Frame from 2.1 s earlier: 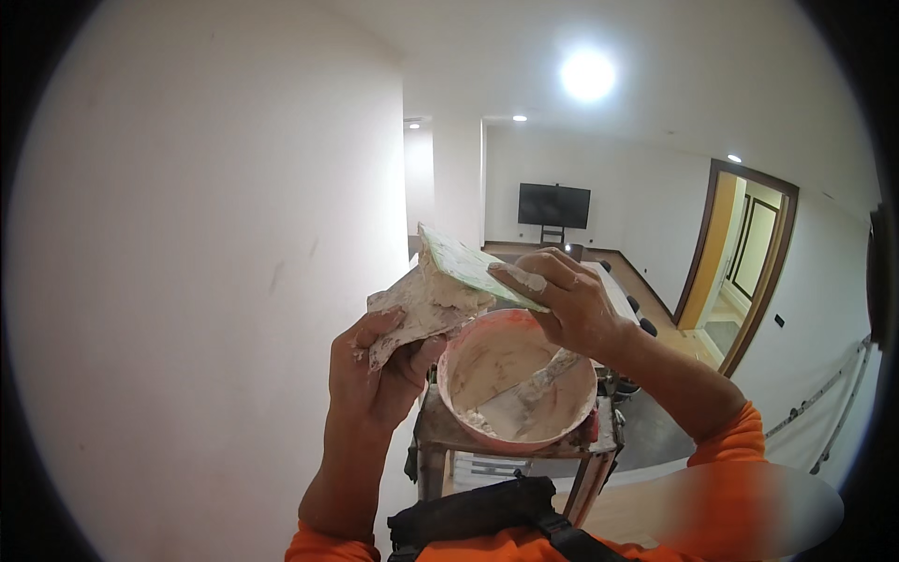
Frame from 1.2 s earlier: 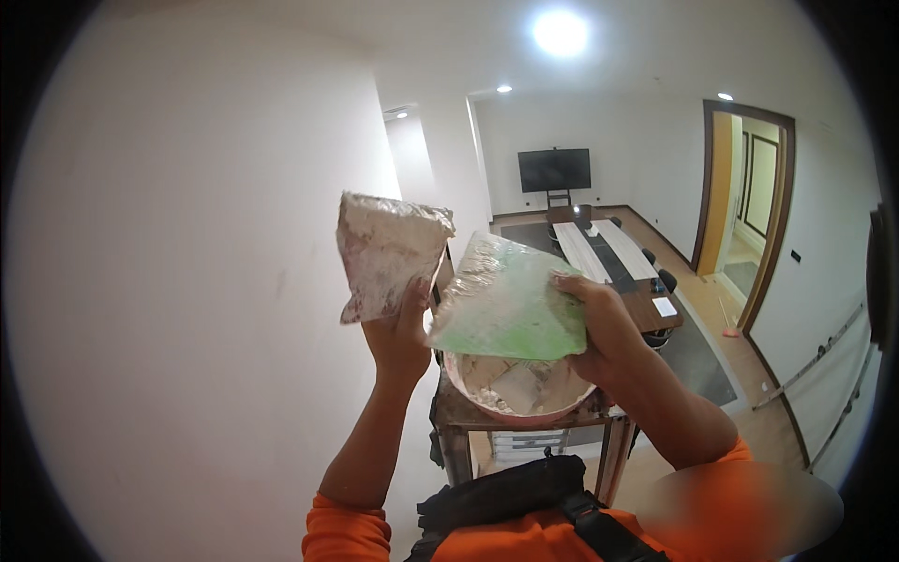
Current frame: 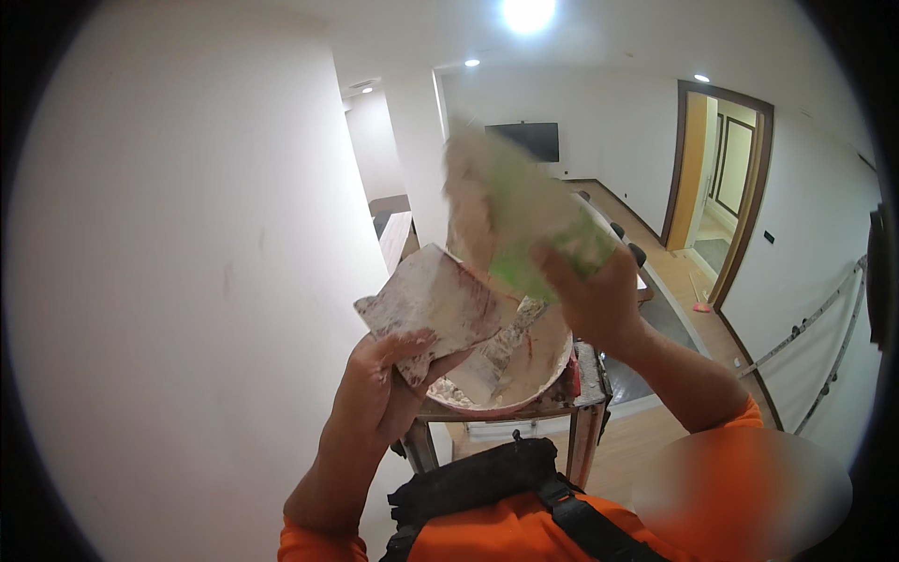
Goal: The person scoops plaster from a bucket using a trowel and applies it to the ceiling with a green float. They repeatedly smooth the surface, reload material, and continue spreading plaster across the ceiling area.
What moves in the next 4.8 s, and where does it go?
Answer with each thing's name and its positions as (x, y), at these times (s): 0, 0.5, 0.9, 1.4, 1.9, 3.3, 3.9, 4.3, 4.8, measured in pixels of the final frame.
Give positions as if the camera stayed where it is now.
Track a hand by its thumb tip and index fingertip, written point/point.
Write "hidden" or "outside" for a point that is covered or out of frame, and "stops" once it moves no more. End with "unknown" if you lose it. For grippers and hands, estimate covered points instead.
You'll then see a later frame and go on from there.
green plastic float: (517, 211) (516, 264) (477, 254) (452, 246) (471, 234) (445, 267) (494, 74) outside (200, 15)
plaster-covered scraper: (428, 309) (347, 291) (374, 284) (372, 296) (390, 291) (390, 257) (330, 319) (323, 373) (336, 390)
left hand: (416, 331)/(442, 310) (329, 314)/(355, 278) (354, 289)/(384, 273) (350, 297)/(382, 269) (356, 297)/(386, 267) (364, 250)/(403, 242) (301, 338)/(313, 307) (302, 394)/(317, 368) (315, 408)/(329, 389)
right hand: (534, 266)/(532, 235) (553, 285)/(527, 261) (518, 282)/(496, 245) (466, 226)/(452, 208) (480, 209)/(468, 180) (491, 265)/(473, 255) (512, 111)/(508, 95) (327, 21)/outside (207, 55)/(217, 9)

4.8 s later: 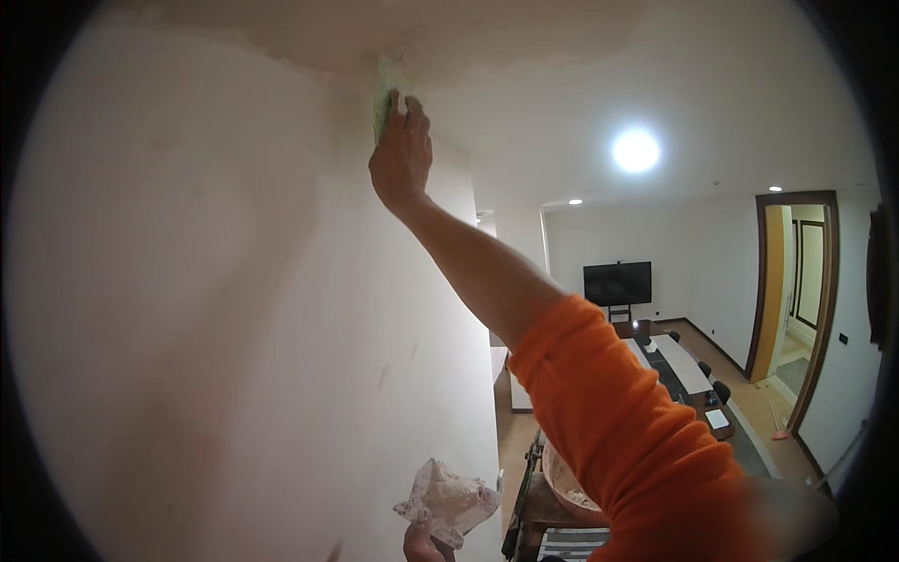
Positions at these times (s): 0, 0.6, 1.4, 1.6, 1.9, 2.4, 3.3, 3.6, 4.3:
green plastic float: (388, 96) (380, 80) (416, 60) (374, 54) (403, 92) (424, 109) (513, 282) (573, 129) outside
plaster-covered scraper: (447, 502) (454, 498) (456, 499) (454, 500) (456, 499) (425, 462) (425, 356) (421, 362) (424, 379)
left hand: (422, 514)/(436, 499) (429, 506)/(448, 494) (428, 508)/(449, 499) (428, 509)/(450, 505) (428, 506)/(445, 517) (400, 471)/(418, 451) (387, 368)/(408, 348) (392, 373)/(405, 350) (388, 382)/(410, 366)
right hand: (390, 141)/(406, 95) (382, 122)/(384, 81) (405, 86)/(428, 60) (353, 88)/(372, 56) (409, 114)/(408, 84) (444, 148)/(451, 140) (556, 297)/(531, 279) (581, 150)/(583, 129) (490, 17)/outside

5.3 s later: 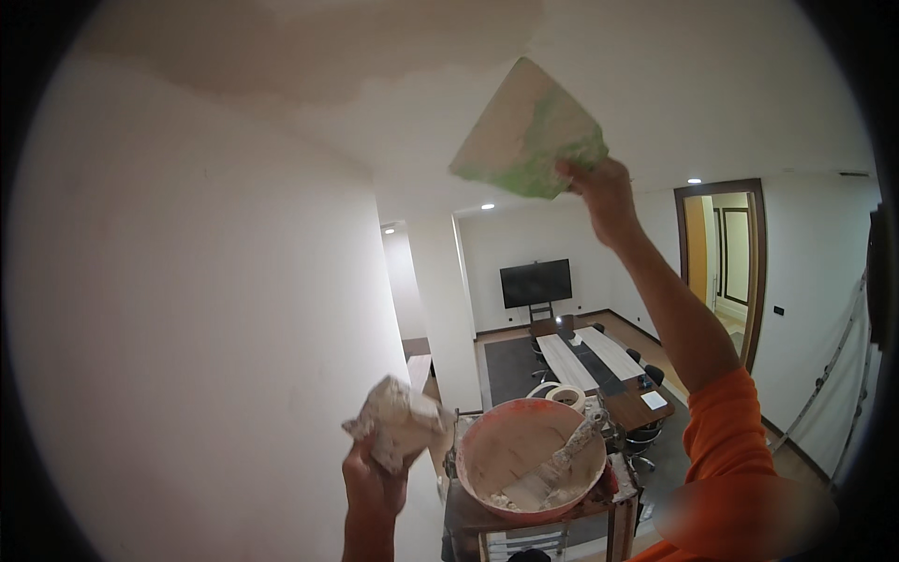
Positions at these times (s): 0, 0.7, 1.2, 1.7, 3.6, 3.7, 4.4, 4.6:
green plastic float: (527, 133) (423, 390) (507, 338) (476, 385) (328, 231) (317, 225) (339, 188) (337, 155)
plaster-covered scraper: (398, 423) (386, 420) (442, 409) (425, 413) (272, 529) (263, 535) (219, 546) (213, 545)
left hand: (370, 426)/(388, 406) (373, 427)/(383, 410) (419, 408)/(435, 400) (395, 412)/(410, 401) (276, 543)/(255, 529) (270, 554)/(241, 537) (186, 550)/(183, 526) (196, 554)/(172, 532)
right hand: (560, 163)/(556, 155) (453, 397)/(434, 379) (477, 309)/(471, 322) (457, 367)/(469, 366) (346, 232)/(339, 227) (331, 222)/(325, 218) (332, 192)/(327, 189) (307, 170)/(310, 170)

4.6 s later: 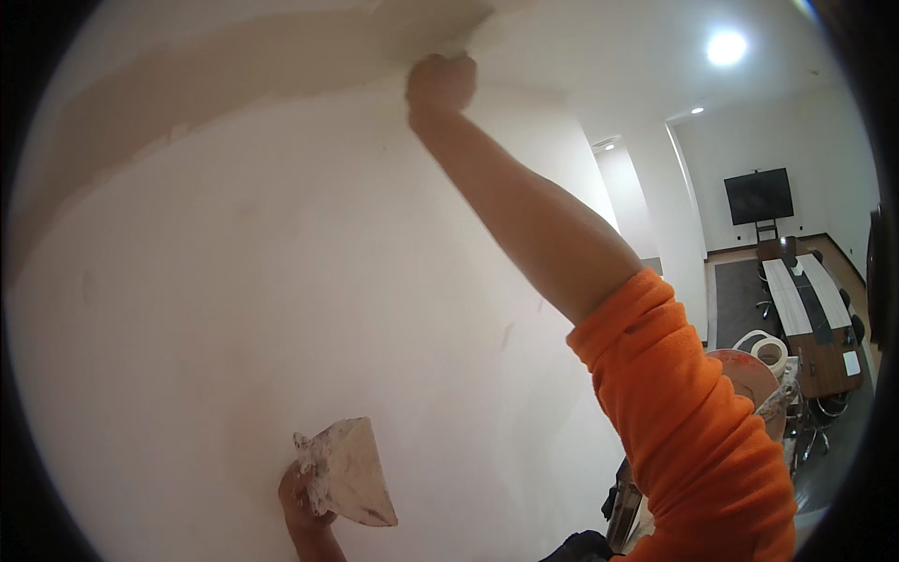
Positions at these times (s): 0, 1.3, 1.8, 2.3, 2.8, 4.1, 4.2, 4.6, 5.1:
green plastic float: (457, 42) (485, 84) (486, 76) (471, 43) (499, 96) outside outside outside (338, 4)
plaster-covered scraper: (346, 471) (344, 491) (337, 492) (334, 483) (345, 487) (347, 463) (341, 462) (348, 462) (348, 461)
left hand: (321, 478)/(306, 455) (320, 492)/(302, 473) (291, 485)/(297, 473) (323, 504)/(300, 486) (306, 480)/(311, 465) (330, 480)/(319, 457) (322, 479)/(313, 456) (316, 474)/(317, 450) (325, 481)/(320, 445)
right hand: (429, 66)/(436, 67) (485, 107)/(453, 94) (496, 100)/(465, 85) (482, 74)/(446, 59) (502, 93)/(515, 73) outside (450, 25)/outside outside (357, 65)/outside

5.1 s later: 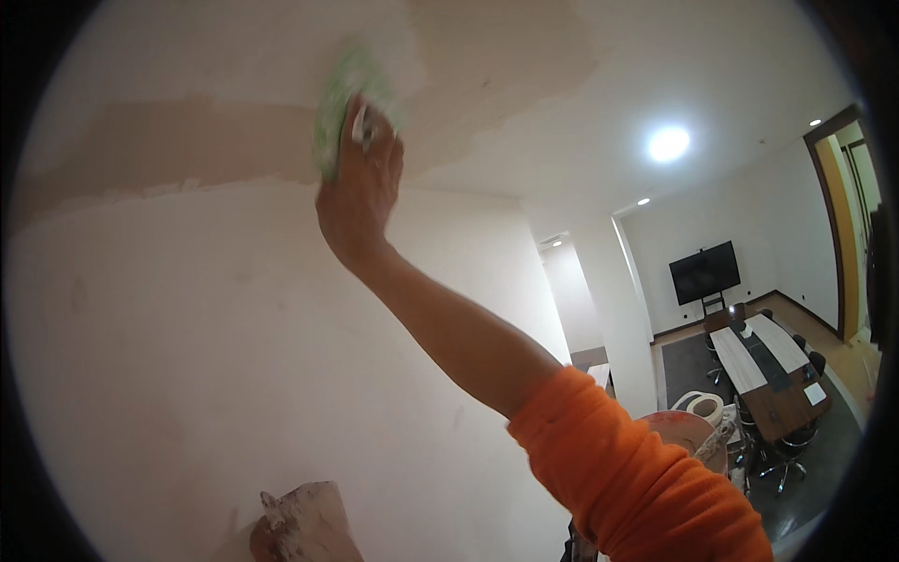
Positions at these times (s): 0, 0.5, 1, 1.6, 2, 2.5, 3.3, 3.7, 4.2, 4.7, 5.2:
green plastic float: (351, 105) (383, 127) (411, 148) (440, 152) (556, 97) (605, 80) (462, 178) (488, 215) (348, 308) (399, 233) (475, 177)
plaster-covered scraper: (309, 524) (311, 526) (308, 528) (302, 534) (315, 543) (313, 542) (309, 539) (318, 543) (319, 537) (322, 528) (382, 432)
left hand: (287, 540)/(280, 507) (292, 539)/(283, 508) (270, 528)/(274, 510) (291, 545)/(270, 520) (286, 548)/(269, 524) (283, 550)/(272, 523) (273, 536)/(276, 520) (283, 541)/(274, 523) (297, 543)/(277, 524) (291, 531)/(275, 509) (328, 446)/(354, 419)
right hand: (356, 165)/(367, 104) (409, 171)/(401, 113) (420, 197)/(419, 147) (442, 197)/(436, 153) (525, 131)/(554, 94) (584, 107)/(601, 74) (460, 205)/(463, 192) (486, 218)/(492, 209) (395, 299)/(376, 291) (425, 250)/(415, 231) (485, 139)/(449, 160)

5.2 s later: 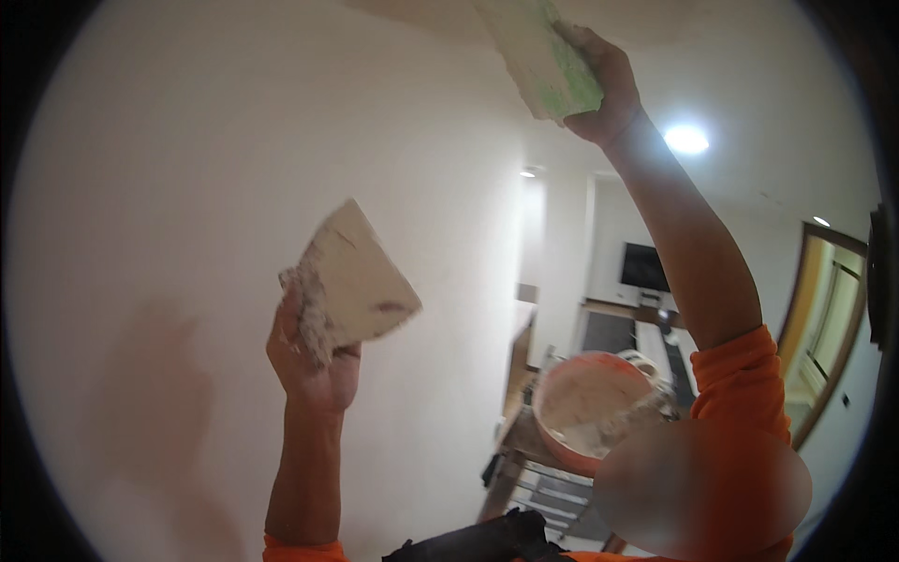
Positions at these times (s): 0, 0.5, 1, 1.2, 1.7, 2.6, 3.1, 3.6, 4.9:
green plastic float: (541, 59) (699, 277) (703, 286) (695, 288) (692, 292) (754, 319) (765, 357) (730, 353) outside
plaster-covered scraper: (348, 281) (572, 248) (620, 301) (617, 309) (613, 304) (560, 318) (542, 306) (490, 285) (400, 340)
left hand: (283, 286)/(319, 261) (542, 250)/(579, 222) (584, 276)/(630, 270) (580, 283)/(614, 280) (580, 278)/(626, 278) (546, 282)/(558, 290) (532, 280)/(543, 291) (460, 262)/(483, 270) (351, 330)/(377, 334)
right hand: (568, 34)/(523, 34) (706, 263)/(675, 252) (716, 281)/(690, 281) (711, 283)/(684, 282) (704, 289)/(677, 285) (762, 325)/(744, 312) (776, 362)/(762, 354) (749, 361)/(735, 349) (677, 39)/outside

